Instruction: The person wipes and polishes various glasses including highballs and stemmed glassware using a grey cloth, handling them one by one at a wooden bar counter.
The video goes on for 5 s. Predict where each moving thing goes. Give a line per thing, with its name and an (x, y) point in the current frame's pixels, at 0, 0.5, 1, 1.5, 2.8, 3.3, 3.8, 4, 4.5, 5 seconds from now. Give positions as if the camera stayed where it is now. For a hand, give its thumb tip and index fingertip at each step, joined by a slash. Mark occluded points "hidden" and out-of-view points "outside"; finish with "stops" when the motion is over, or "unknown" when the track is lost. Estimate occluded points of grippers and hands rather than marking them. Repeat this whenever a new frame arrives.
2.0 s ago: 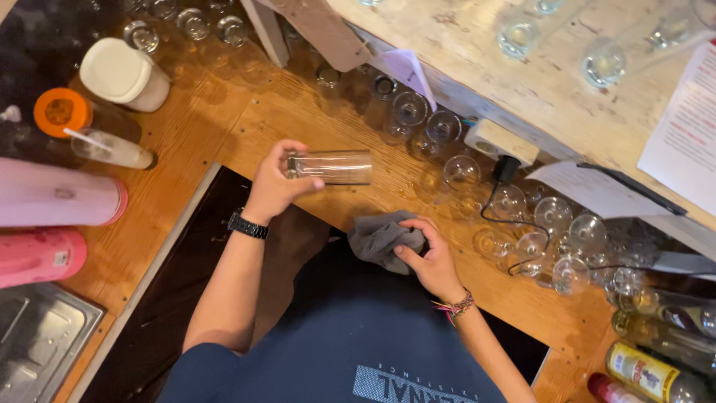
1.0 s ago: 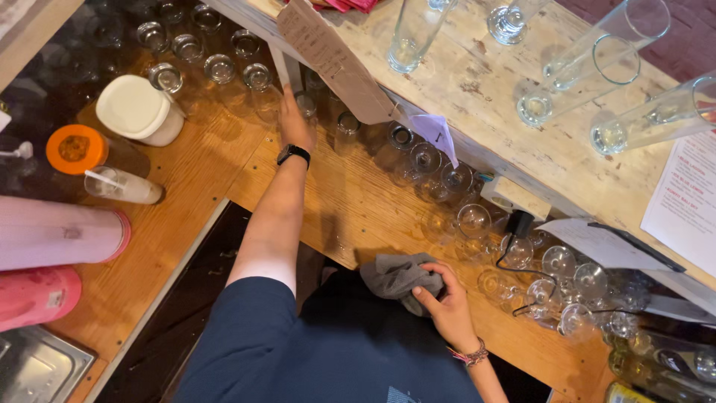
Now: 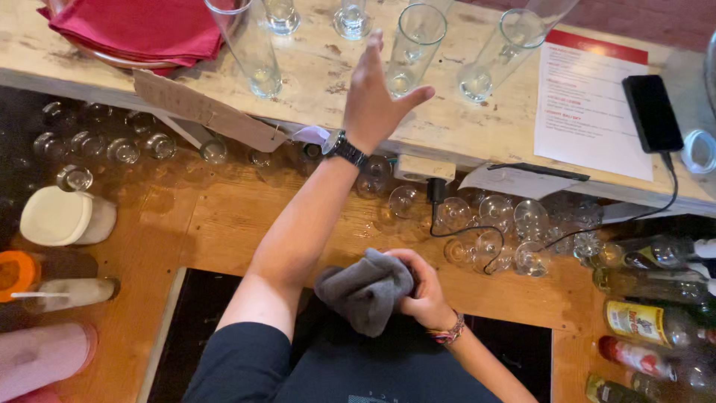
grey cloth: (365, 291) (385, 275) (339, 313) (338, 319) (339, 308) (351, 315) (381, 319) (369, 316) (332, 321) (341, 310)
clear highball glass: (412, 50) (365, 144) (270, 270) (211, 213) (222, 149) (231, 157) stops
clear highball glass: (426, 16) (426, 16) (426, 16) (426, 16) (426, 16) (426, 16) (420, 21) (379, 127) (185, 213) (207, 176)
left hand: (432, 89)/(378, 29) (403, 180)/(364, 124) (278, 279)/(261, 244) (221, 214)/(202, 201) (237, 158)/(237, 142) (392, 131)/(360, 91) (433, 48)/(402, 5) (376, 184)/(369, 123) (208, 217)/(168, 188) (222, 177)/(180, 155)
right hand: (392, 299)/(386, 256) (412, 271)/(409, 241) (356, 298)/(333, 278) (359, 309)/(344, 284) (359, 303)/(349, 278) (375, 316)/(362, 287) (405, 320)/(393, 292) (395, 314)/(380, 285) (352, 316)/(335, 291) (365, 306)/(352, 278)

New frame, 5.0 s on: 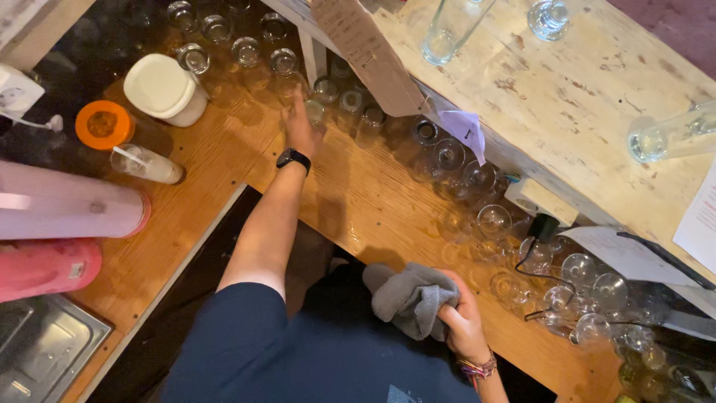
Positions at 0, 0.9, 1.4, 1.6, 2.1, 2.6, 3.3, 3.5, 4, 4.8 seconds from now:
grey cloth: (411, 299) (443, 277) (413, 296) (408, 298) (406, 310) (390, 290) (392, 287) (393, 285) (413, 286) (451, 289)
clear highball glass: (675, 135) (675, 135) (694, 122) (695, 114) (498, 223) (380, 206) (322, 171) (325, 160) (337, 130) (334, 123)
left hand: (323, 120)/(298, 83) (428, 295)/(433, 237) (417, 262)/(409, 271) (422, 273)/(419, 252) (429, 293)/(400, 207) (375, 244)/(362, 207) (321, 186)/(295, 164) (329, 166)/(321, 134) (338, 143)/(334, 97) (387, 165)/(389, 138)
right hand: (438, 306)/(430, 274) (441, 287)/(460, 253) (649, 137)/outside (652, 122)/outside (476, 244)/(507, 208) (385, 279)/(409, 229) (398, 295)/(395, 255) (400, 296)/(396, 254) (415, 298)/(420, 256) (464, 295)/(475, 263)

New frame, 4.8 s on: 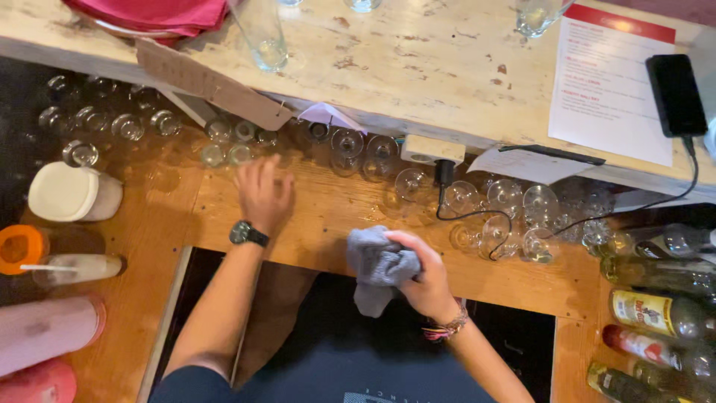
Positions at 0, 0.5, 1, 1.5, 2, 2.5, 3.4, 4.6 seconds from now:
grey cloth: (378, 266) (513, 293) (568, 286) (442, 215) (386, 230) (399, 222) (387, 244) (375, 301)
tall clear glass: (541, 13) (541, 13) outside (395, 249) (337, 256) (342, 240) (344, 218) (356, 253)
left hand: (289, 177)/(276, 154) (564, 37)/outside (584, 20)/outside (377, 272)/(382, 219) (332, 349)/(303, 245) (330, 332)/(326, 235) (293, 270)/(354, 221) (307, 330)/(351, 237)
right hand: (393, 267)/(388, 234) (532, 265)/(531, 254) (598, 275)/(611, 258) (437, 232)/(449, 201) (397, 256)/(378, 239) (403, 205)/(413, 179) (391, 233)/(398, 213) (382, 303)/(370, 283)

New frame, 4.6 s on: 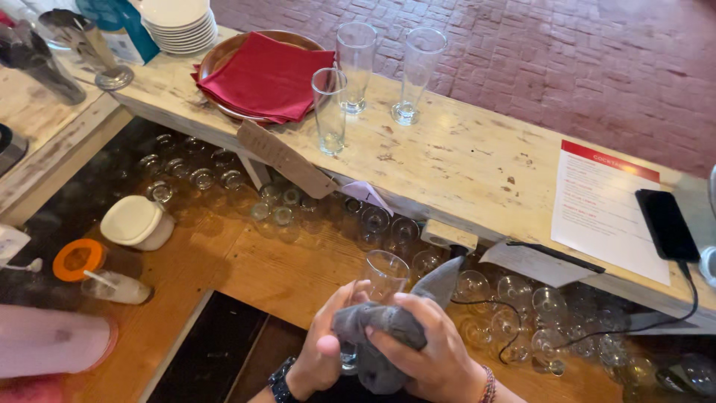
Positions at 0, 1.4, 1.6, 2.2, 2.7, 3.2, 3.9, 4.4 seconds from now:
grey cloth: (386, 336) (402, 333) (392, 334) (391, 346) (398, 343) (403, 344) (425, 351) (377, 292)
tall clear glass: (375, 293) (230, 260) (283, 252) (328, 220) (333, 209) stops
clear highball glass: (330, 111) (330, 111) (330, 111) (330, 111) (330, 111) (330, 111) (324, 144) (346, 282)
left hand: (327, 344)/(371, 284) (228, 270)/(204, 250) (283, 263)/(268, 232) (330, 222)/(330, 216) (336, 210)/(336, 207) (338, 219)/(341, 207) (349, 166)/(319, 128) (339, 321)/(333, 280)
right hand: (391, 344)/(385, 315) (406, 326)/(399, 310) (394, 335)/(387, 316) (393, 353)/(387, 328) (401, 345)/(394, 323) (401, 348)/(395, 326) (432, 349)/(419, 326) (382, 306)/(374, 278)

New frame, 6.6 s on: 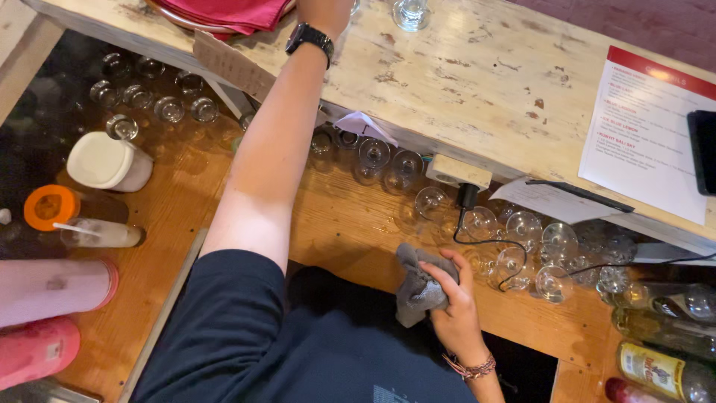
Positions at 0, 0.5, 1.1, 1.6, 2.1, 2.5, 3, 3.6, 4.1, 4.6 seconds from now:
grey cloth: (422, 284) (403, 280) (337, 271) (330, 269) (333, 268) (342, 271) (368, 283) (375, 277) (338, 259) (363, 267)
flared pilsner glass: hidden (313, 61) (167, 191) (162, 139) (160, 131) (163, 133) stops
flared pilsner glass: (412, 12) (412, 12) (412, 12) (412, 12) (412, 12) (412, 12) (373, 69) (327, 137) (353, 236) (326, 226)
right hand: (436, 301)/(422, 266) (420, 294)/(399, 263) (361, 285)/(325, 260) (350, 284)/(320, 256) (354, 284)/(323, 253) (363, 287)/(335, 255) (383, 306)/(364, 271) (386, 292)/(377, 261) (356, 276)/(335, 247) (376, 282)/(364, 247)

